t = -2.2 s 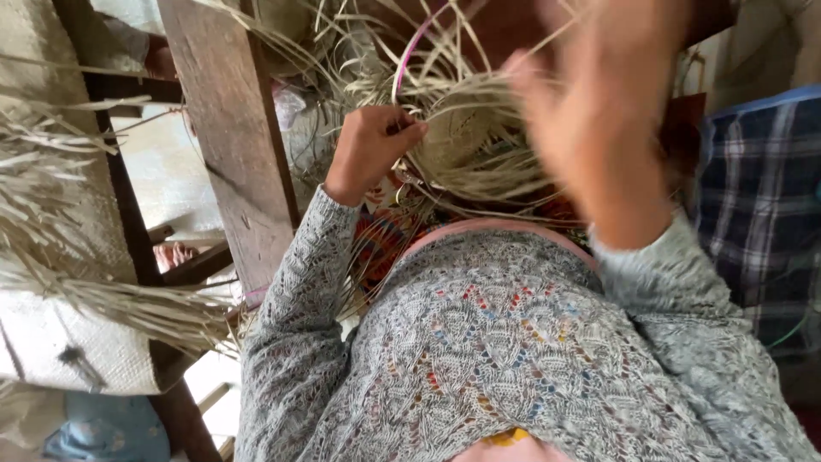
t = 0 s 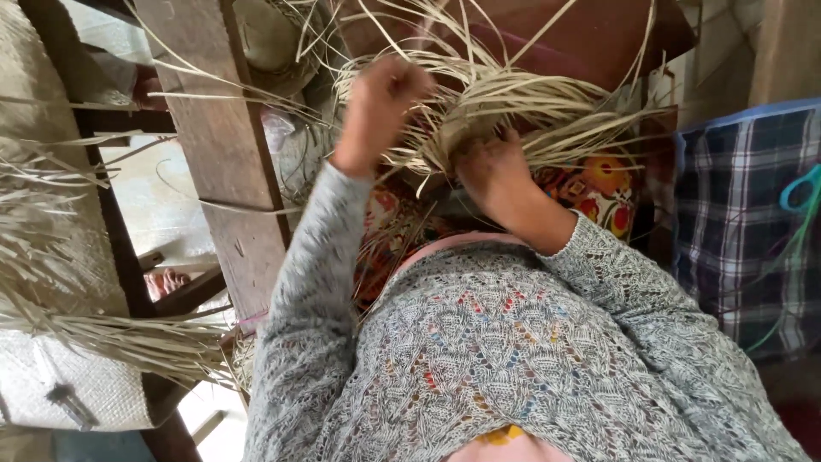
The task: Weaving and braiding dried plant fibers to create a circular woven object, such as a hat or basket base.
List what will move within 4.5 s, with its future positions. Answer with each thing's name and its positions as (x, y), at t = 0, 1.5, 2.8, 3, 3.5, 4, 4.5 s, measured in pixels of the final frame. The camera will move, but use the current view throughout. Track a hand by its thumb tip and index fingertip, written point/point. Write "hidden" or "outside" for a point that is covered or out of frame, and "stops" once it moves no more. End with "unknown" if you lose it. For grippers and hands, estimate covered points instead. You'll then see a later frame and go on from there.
round woven straw piece with loose fiber ends: (472, 128) (456, 138) (462, 132) (463, 132) (459, 134) (457, 137) (455, 141)
left hand: (423, 79)/(416, 77) (439, 123)/(434, 99) (424, 118)/(420, 116) (356, 88)/(356, 95) (152, 95)/(149, 66) (429, 127)/(408, 120) (420, 127)/(416, 134)
right hand: (478, 160)/(477, 171) (434, 111)/(436, 121) (447, 120)/(441, 115) (443, 120)/(443, 119) (440, 125)/(441, 115) (450, 131)/(439, 123) (450, 123)/(420, 80)

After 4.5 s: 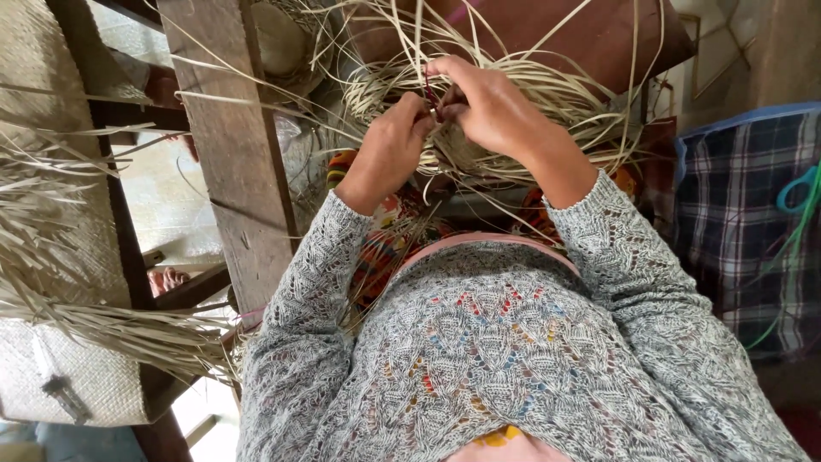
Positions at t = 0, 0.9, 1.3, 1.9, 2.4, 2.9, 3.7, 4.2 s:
left hand: (428, 119)/(424, 126) (424, 132)/(419, 131) (419, 135)/(418, 139) (438, 140)/(441, 144) (446, 137)/(448, 141) (432, 147)/(434, 157) (443, 142)/(447, 140) (432, 145)/(436, 150)
right hand: (457, 116)/(429, 73) (443, 132)/(429, 120) (433, 140)/(426, 125) (443, 121)/(441, 121) (445, 124)/(443, 124) (451, 121)/(449, 120) (451, 153)/(458, 149) (455, 119)/(447, 120)

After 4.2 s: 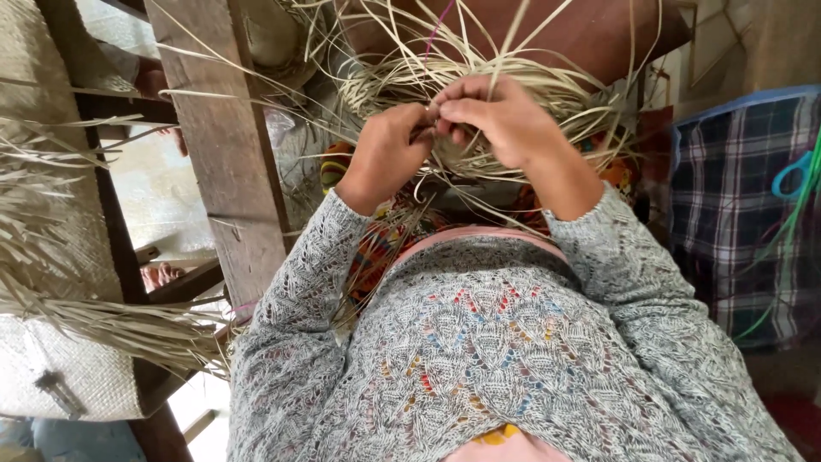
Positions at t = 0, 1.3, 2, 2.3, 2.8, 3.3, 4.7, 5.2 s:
round woven straw piece with loose fiber ends: (459, 135) (455, 128) (450, 128) (450, 130) (448, 130) (451, 133) (446, 115) (456, 111)
left hand: (423, 132)/(428, 138) (426, 124)/(426, 115) (414, 119)/(428, 118) (423, 132)/(415, 137) (427, 128)/(425, 126) (421, 126)/(417, 129) (415, 110)/(415, 132) (424, 104)/(412, 133)
right hand: (445, 105)/(437, 106) (442, 136)/(447, 152) (440, 108)/(444, 106) (431, 101)/(435, 104) (439, 156)/(443, 148) (435, 108)/(434, 114) (644, 27)/(636, 72) (429, 153)/(447, 160)

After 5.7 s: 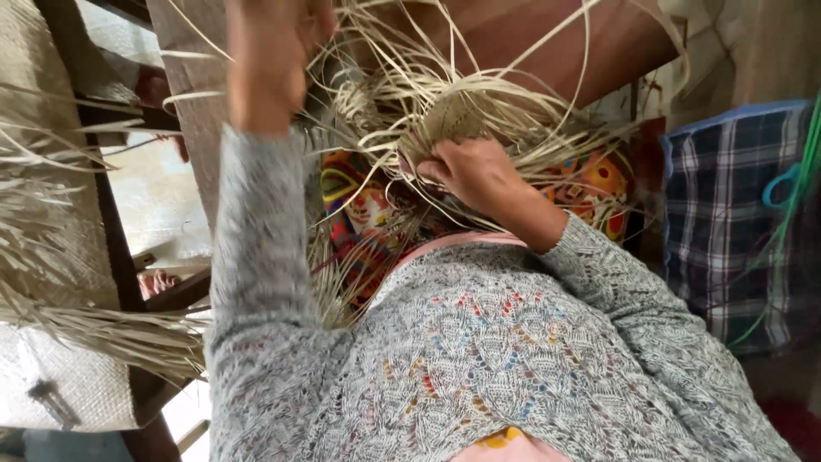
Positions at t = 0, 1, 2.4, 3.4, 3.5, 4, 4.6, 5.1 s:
round woven straw piece with loose fiber ends: (454, 123) (445, 124) (437, 138) (440, 126) (436, 124) (448, 118) (447, 124) (457, 125)
left hand: outside/(326, 5) (428, 122)/(426, 122) (370, 61)/(376, 63) (417, 109)/(437, 100) (414, 105)/(420, 89) (425, 126)/(403, 123) (404, 100)/(404, 126) (420, 114)/(396, 143)

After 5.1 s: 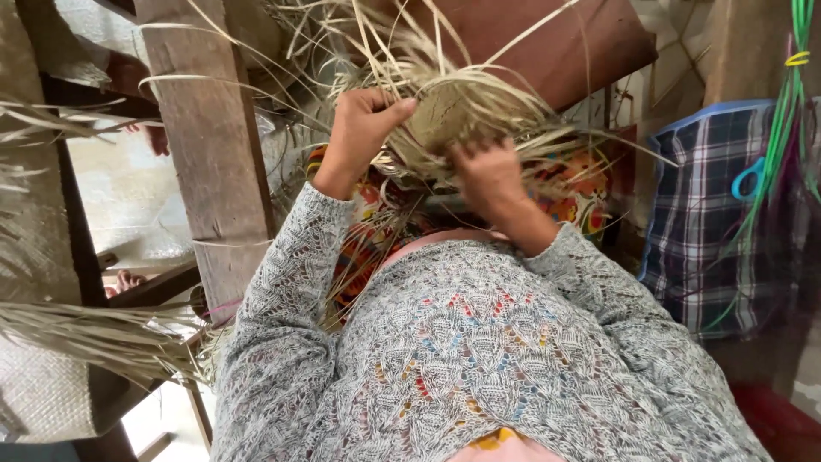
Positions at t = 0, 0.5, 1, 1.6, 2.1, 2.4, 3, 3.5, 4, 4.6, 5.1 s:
round woven straw piece with loose fiber ends: (449, 118) (438, 114) (430, 129) (430, 129) (430, 133) (431, 133) (432, 135) (433, 135) (433, 135) (432, 136) (448, 118)
left hand: (414, 103)/(390, 131) (412, 94)/(376, 128) (410, 105)/(406, 125) (399, 129)/(386, 135) (400, 127)/(391, 139) (399, 129)/(390, 140) (401, 139)/(399, 139) (401, 140)/(402, 138) (401, 136)/(395, 137) (400, 132)/(391, 138) (415, 119)/(412, 119)
right hand: (454, 170)/(445, 143) (418, 147)/(427, 142) (430, 109)/(442, 124) (419, 90)/(450, 113) (417, 93)/(446, 115) (413, 97)/(444, 117) (412, 97)/(442, 118) (412, 98)/(440, 118) (413, 96)/(441, 118) (410, 100)/(439, 120) (439, 149)/(450, 164)

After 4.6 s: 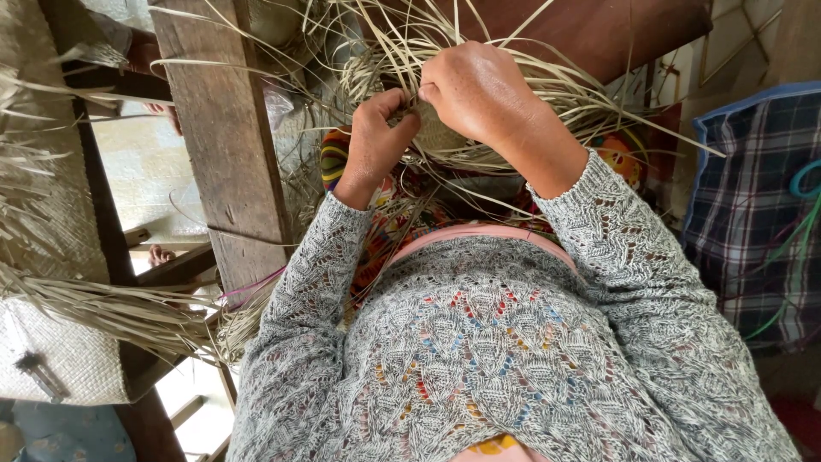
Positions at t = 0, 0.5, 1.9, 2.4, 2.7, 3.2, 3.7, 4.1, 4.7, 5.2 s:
round woven straw piece with loose fiber ends: (445, 126) (463, 105) (452, 91) (451, 96) (454, 96) (449, 113) (455, 98) (460, 110) stops
left hand: (413, 119)/(403, 126) (427, 106)/(426, 105) (401, 72)/(395, 117) (418, 85)/(410, 114) (418, 87)/(416, 110) (424, 97)/(423, 89) (415, 97)/(410, 100) (383, 68)/(387, 53) (754, 107)/outside (769, 74)/outside
right hand: (424, 84)/(454, 107) (454, 137)/(466, 154) (494, 165)/(507, 122) (461, 165)/(462, 130) (447, 184)/(449, 132) (446, 202)/(453, 146) (570, 187)/(585, 131) outside outside outside

